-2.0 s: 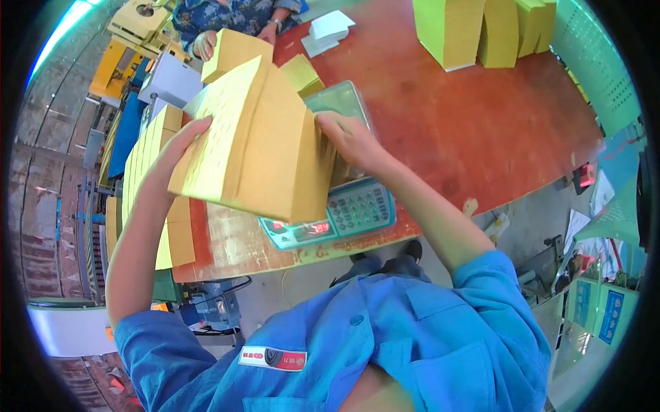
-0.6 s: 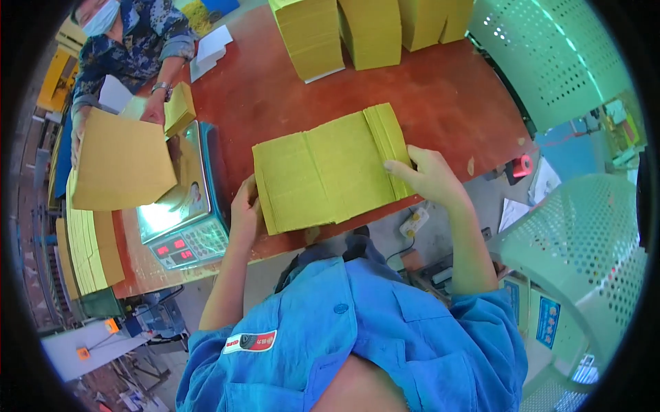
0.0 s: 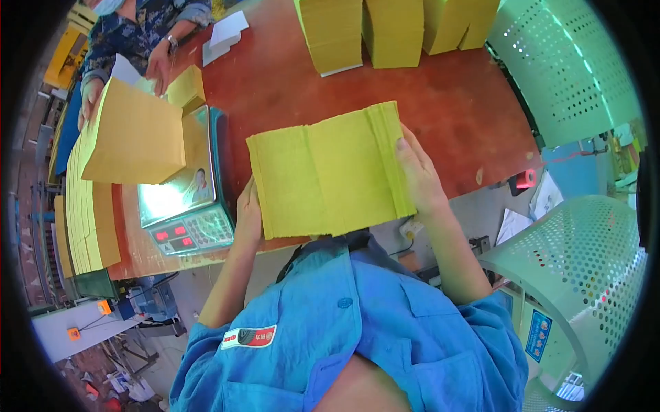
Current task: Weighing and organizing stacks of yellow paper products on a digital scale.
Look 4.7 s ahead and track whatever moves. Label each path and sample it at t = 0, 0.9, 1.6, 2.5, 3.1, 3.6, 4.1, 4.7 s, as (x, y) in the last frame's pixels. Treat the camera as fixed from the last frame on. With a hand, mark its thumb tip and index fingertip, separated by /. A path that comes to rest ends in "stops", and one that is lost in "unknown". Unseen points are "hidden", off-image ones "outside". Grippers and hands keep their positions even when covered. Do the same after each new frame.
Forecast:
tall stack of yellow paper: (330, 172) (325, 136) (319, 129) stops
left hand: (260, 181)/(270, 172) (260, 178)/(264, 158) (245, 175)/(253, 163) (256, 171)/(261, 158) (250, 180)/(250, 165) (276, 191)/(265, 165) (271, 189)/(264, 173) (270, 187)/(265, 175)
right hand: (400, 141)/(388, 124) (416, 133)/(401, 125) (407, 131)/(399, 112) (404, 132)/(395, 119) (371, 159)/(391, 120) (385, 156)/(395, 130) (381, 155)/(393, 120) (385, 156)/(391, 114)

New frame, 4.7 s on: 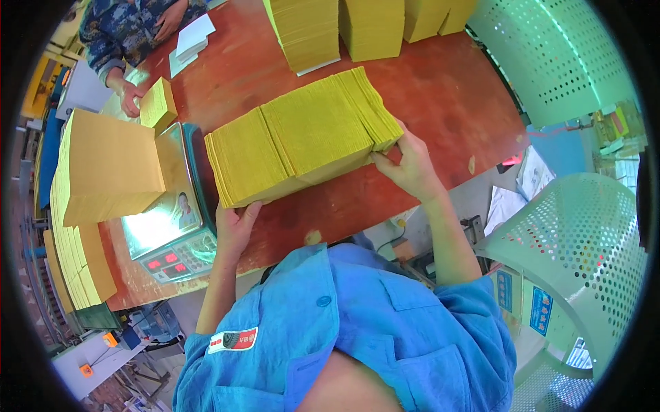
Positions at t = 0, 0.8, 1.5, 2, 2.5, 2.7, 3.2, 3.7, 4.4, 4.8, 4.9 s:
tall stack of yellow paper: (302, 139) (322, 149) (268, 233) (272, 215) (272, 207) (274, 209) (254, 227) (253, 240) (263, 256) (274, 249) (266, 273)
small stack of yellow paper: hidden hidden (323, 171) (334, 151) (323, 131) (319, 138) (331, 164) stops
left hand: (258, 201)/(251, 188) (245, 196)/(245, 173) unknown
right hand: (376, 157)/(379, 113) (397, 141)/(393, 111) (320, 165)/(302, 130) (332, 147)/(311, 127) (331, 139)/(309, 124) (328, 143)/(311, 128) (305, 187)/(285, 173) (292, 237)/(274, 232) (302, 270)/(285, 261) (318, 263)/(299, 254) unknown

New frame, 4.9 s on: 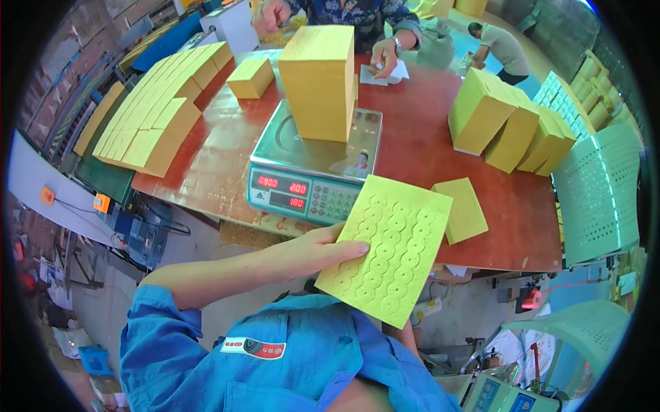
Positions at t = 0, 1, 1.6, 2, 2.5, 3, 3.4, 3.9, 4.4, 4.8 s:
tall stack of yellow paper: (385, 250) (424, 251) (371, 160) (342, 112) (333, 110) (323, 88) (315, 117) stops
small stack of embossed yellow paper: (344, 86) (344, 86) (344, 86) (344, 86) (344, 86) (344, 86) (349, 93) (293, 110) (238, 131) (214, 180)
left hand: (368, 247)/(371, 235) (410, 254)/(406, 228) (297, 152)/(314, 133) (307, 126)/(329, 123) (303, 116)/(326, 133) (267, 97)/(267, 98) (354, 108)/(355, 102) (314, 105)/(316, 104) (224, 144)/(228, 140) (201, 204)/(204, 194)

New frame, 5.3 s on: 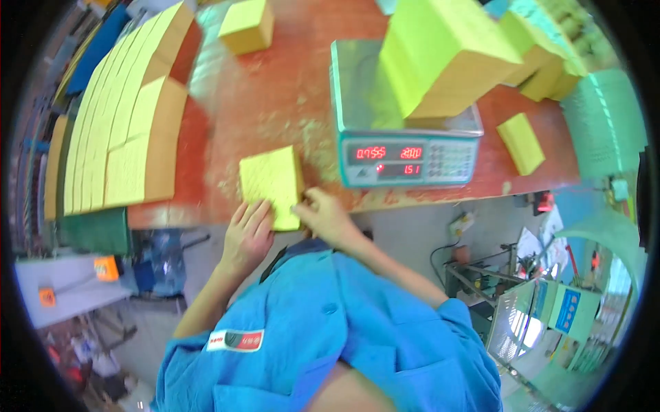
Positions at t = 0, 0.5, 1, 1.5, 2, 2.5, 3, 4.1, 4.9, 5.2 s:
small stack of embossed yellow paper: (271, 185) (255, 160) outside (461, 14) (467, 20) hidden hidden hidden hidden hidden
thin stack of embossed yellow paper: hidden (289, 198) (289, 198) (289, 198) (289, 198) (289, 198) (289, 198) (385, 70) (471, 2) (470, 6)
left hand: (269, 231)/(270, 215) (220, 184)/(230, 176) outside outside/(417, 12) (431, 8)/(420, 26) (258, 197)/(236, 175) (246, 229)/(248, 231) (307, 116)/(326, 110) outside/(428, 10) outside/(430, 20)
right hand: (294, 207)/(300, 199) (292, 197)/(296, 168) (522, 11)/(504, 8) (499, 31)/(483, 32) (505, 44)/(490, 34) (528, 130)/(518, 121) (517, 130)/(508, 120) (473, 122)/(450, 86) (505, 16)/(491, 10) (497, 23)/(492, 8)

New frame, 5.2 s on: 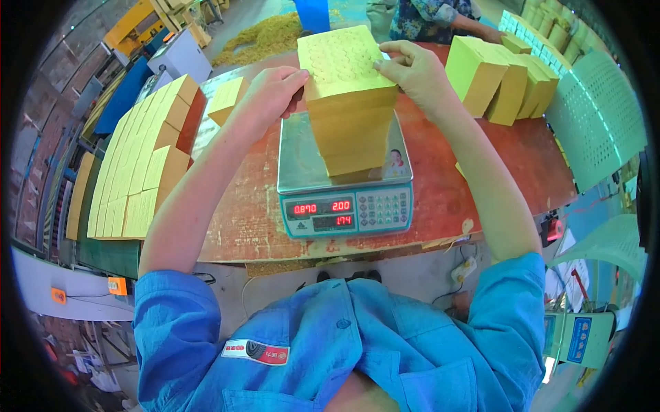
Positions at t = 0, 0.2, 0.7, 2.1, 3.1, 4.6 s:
tall stack of yellow paper: (349, 111) (349, 111) (349, 111) (355, 95) (353, 122) (579, 117)
left hand: (309, 71)/(303, 93) (274, 89)/(276, 111) (200, 203)/(209, 209) (295, 59)/(300, 70) (279, 86)/(298, 98) (570, 103)/(558, 105)
right hand: (377, 65)/(381, 50) (408, 61)/(399, 56) (466, 120)/(453, 121) (377, 50)/(361, 55) (380, 195)/(369, 197) (534, 178)/(541, 170)

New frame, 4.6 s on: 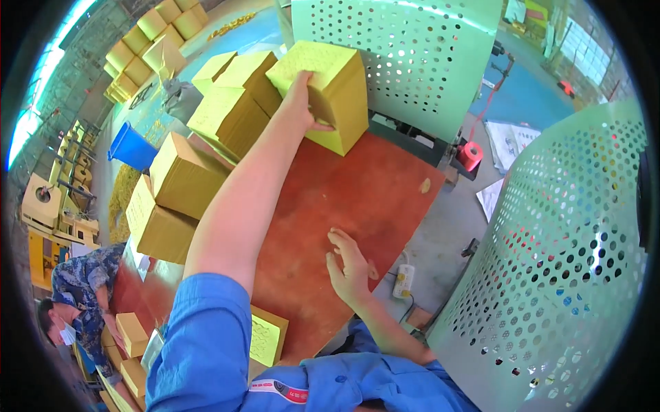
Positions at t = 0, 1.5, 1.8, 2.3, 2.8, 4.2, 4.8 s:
tall stack of yellow paper: (325, 93) (316, 112) stops
small stack of yellow paper: (266, 336) (292, 381) (232, 361) (151, 275) hidden (144, 334) (144, 334)
left hand: (314, 70)/(312, 85) (260, 375)/(239, 359) (234, 404)/(215, 390) outside outside outside outside
right hand: (332, 255)/(333, 235) (308, 385)/(309, 369) (245, 375)/(239, 360) (155, 274)/(151, 264) (147, 388)/(143, 387) outside outside

